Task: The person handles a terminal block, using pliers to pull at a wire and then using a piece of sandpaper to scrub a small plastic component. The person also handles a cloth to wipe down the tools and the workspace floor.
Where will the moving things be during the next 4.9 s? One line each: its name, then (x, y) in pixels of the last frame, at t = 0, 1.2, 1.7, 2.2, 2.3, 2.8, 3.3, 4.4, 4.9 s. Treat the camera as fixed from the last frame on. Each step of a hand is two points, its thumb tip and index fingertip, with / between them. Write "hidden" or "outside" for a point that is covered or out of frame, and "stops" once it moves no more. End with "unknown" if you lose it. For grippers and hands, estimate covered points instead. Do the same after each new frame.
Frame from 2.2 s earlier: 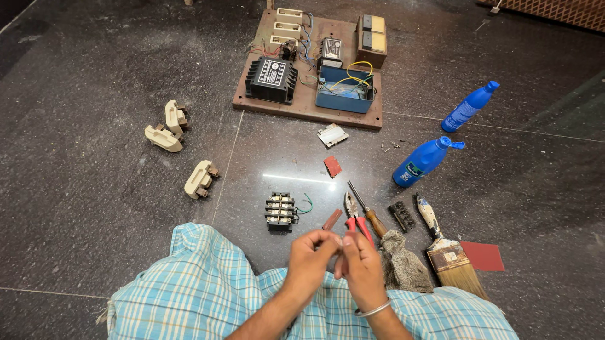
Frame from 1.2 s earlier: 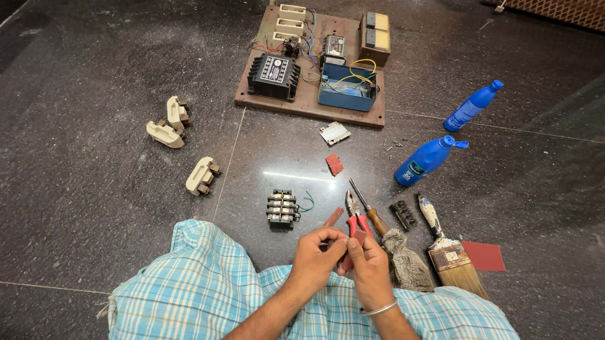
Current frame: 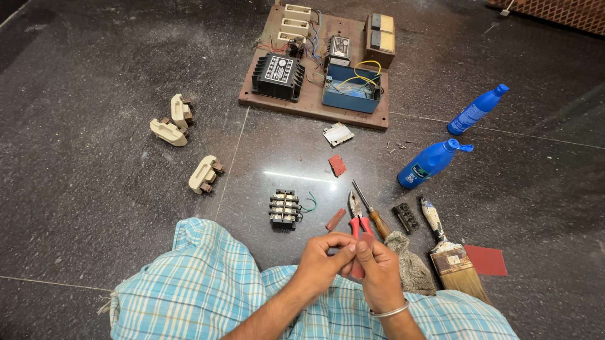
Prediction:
folded red sandpaper strip: (362, 255) (363, 255) (359, 245) (345, 245) (344, 244) (328, 226) (339, 250) (345, 244) (343, 234)
small silvery-white contact piece: hidden hidden hidden hidden hidden (359, 242) (358, 239) (345, 239) (351, 236)
left hand: (357, 247)/(360, 248) (359, 258)/(365, 245) (348, 242)/(359, 242) (341, 233)/(346, 239) (339, 232)/(344, 238) (314, 210)/(321, 212) (333, 227)/(335, 233) (334, 235)/(337, 236) (341, 244)/(337, 242)
right hand: (362, 243)/(348, 251) (367, 240)/(351, 251) (353, 247)/(346, 249) (348, 252)/(342, 258) (348, 251)/(343, 257) (366, 243)/(352, 241) (364, 246)/(358, 247) (356, 249)/(358, 239) (352, 245)/(357, 233)

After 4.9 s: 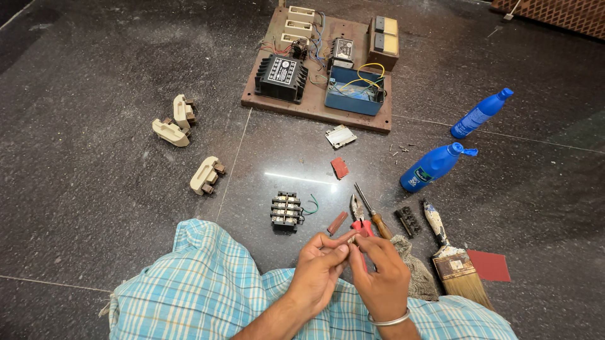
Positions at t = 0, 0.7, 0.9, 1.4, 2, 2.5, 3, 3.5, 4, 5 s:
folded red sandpaper strip: (345, 237) (349, 237) (349, 237) (350, 243) (352, 243) (356, 244) (359, 242) stops
small silvery-white contact piece: (353, 239) (359, 239) (357, 241) (360, 240) (364, 234) (365, 238) (359, 243) (356, 246) (353, 248) (350, 245)
left hand: (343, 247)/(339, 246) (354, 257)/(353, 253) (352, 256)/(352, 253) (346, 253)/(344, 256) stops
right hand: (354, 249)/(359, 236) (363, 247)/(365, 232) (360, 248)/(364, 236) (360, 243)/(366, 238) (363, 237)/(370, 232) (365, 242)/(371, 234) (361, 246)/(367, 239) (357, 254)/(363, 245) (355, 254)/(360, 248) (350, 252)/(356, 248)

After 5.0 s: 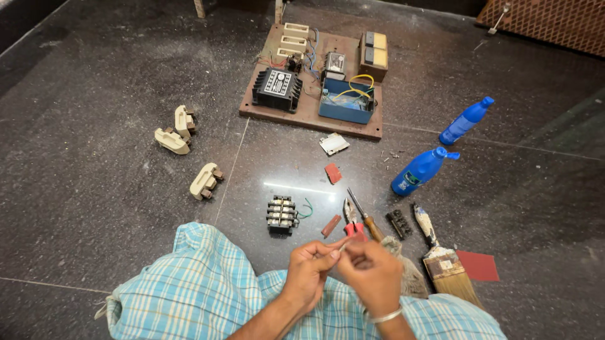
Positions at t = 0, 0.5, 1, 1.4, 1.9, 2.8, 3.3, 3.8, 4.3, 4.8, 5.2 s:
folded red sandpaper strip: (352, 241) (350, 240) (347, 239) (336, 252) (325, 279) (311, 261) (319, 259) (313, 265) (323, 264) (359, 247) (347, 237)
small silvery-white contact piece: (343, 246) (341, 245) (341, 248) (353, 246) (350, 249) (318, 223) (329, 233) (317, 229) (323, 223) (342, 238) (342, 243)
left hand: (340, 254)/(339, 255) (338, 250)/(338, 252) (333, 247)/(334, 254) (318, 234)/(317, 241) (340, 249)/(341, 255) (310, 227)/(312, 234) (317, 234)/(319, 243) (308, 228)/(309, 244) (314, 227)/(319, 235) (336, 240)/(335, 245) (339, 245)/(341, 249)
right hand: (343, 253)/(349, 249) (340, 250)/(348, 246) (338, 257)/(346, 246) (364, 248)/(356, 250) (357, 250)/(352, 254) (334, 268)/(340, 255) (339, 288)/(349, 238) (344, 273)/(364, 229) (324, 279)/(328, 271) (368, 242)/(360, 259) (350, 241)/(349, 237)

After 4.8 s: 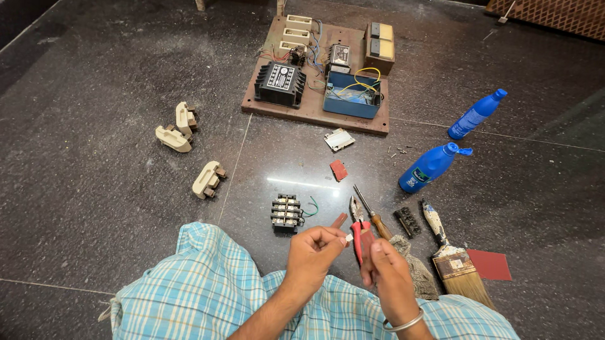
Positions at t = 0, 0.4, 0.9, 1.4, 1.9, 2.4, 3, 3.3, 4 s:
folded red sandpaper strip: (367, 247) (354, 237) (352, 240) (350, 239) (360, 232) (360, 247) (372, 251) (372, 256) (351, 259)
small silvery-white contact piece: (349, 238) (348, 243) (349, 243) (349, 244) (350, 245) (352, 245) (361, 244) (354, 247) hidden
left hand: (342, 240)/(342, 245) (346, 245)/(348, 249) (343, 244)/(345, 247) (344, 244)/(346, 246) (345, 249)/(348, 250) (343, 244)/(344, 248) (358, 252)/(364, 245) (348, 246)/(355, 246) (346, 246)/(353, 247)
right hand: (375, 242)/(367, 259) (357, 241)/(355, 237) (352, 241)/(351, 250) (351, 241)/(347, 244) (361, 237)/(357, 233) (363, 249)/(354, 241) (374, 244)/(363, 251) (378, 245)/(368, 247) (356, 246)/(351, 246)

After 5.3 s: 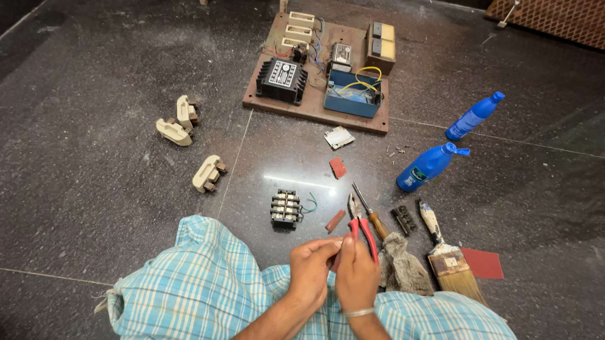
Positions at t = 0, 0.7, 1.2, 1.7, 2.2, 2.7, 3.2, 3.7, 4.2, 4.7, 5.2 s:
folded red sandpaper strip: (339, 257) (355, 236) (345, 254) (342, 262) (344, 255) (356, 255) (352, 254) (354, 240) (341, 260) (345, 250) (351, 259)
right hand: (348, 239)/(345, 250) (357, 235)/(351, 243) (354, 240)/(349, 242) (352, 245)/(345, 251) (356, 239)/(348, 247) (368, 242)/(351, 257) (358, 243)/(350, 255) (357, 232)/(352, 237) (351, 241)/(345, 249) (355, 236)/(346, 250) (360, 245)/(349, 259)

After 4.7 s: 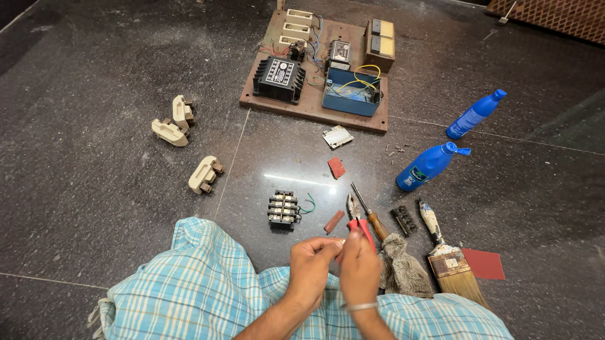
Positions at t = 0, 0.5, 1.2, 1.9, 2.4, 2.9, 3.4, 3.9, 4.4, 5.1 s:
folded red sandpaper strip: (344, 250) (350, 259) (340, 255) (341, 258) (346, 252) (351, 256) (344, 261) (343, 259) (345, 261) (369, 242)
small silvery-white contact piece: (340, 243) (348, 243) hidden hidden hidden hidden hidden (345, 248) (346, 246) (353, 255)
right hand: (354, 235)/(345, 250) (359, 245)/(348, 260) (348, 243)/(340, 249) (348, 246)/(342, 246) (356, 238)/(347, 248) (360, 241)/(351, 248) (355, 247)/(346, 256) (354, 246)/(344, 254) (357, 249)/(344, 251) (376, 226)/(366, 245)

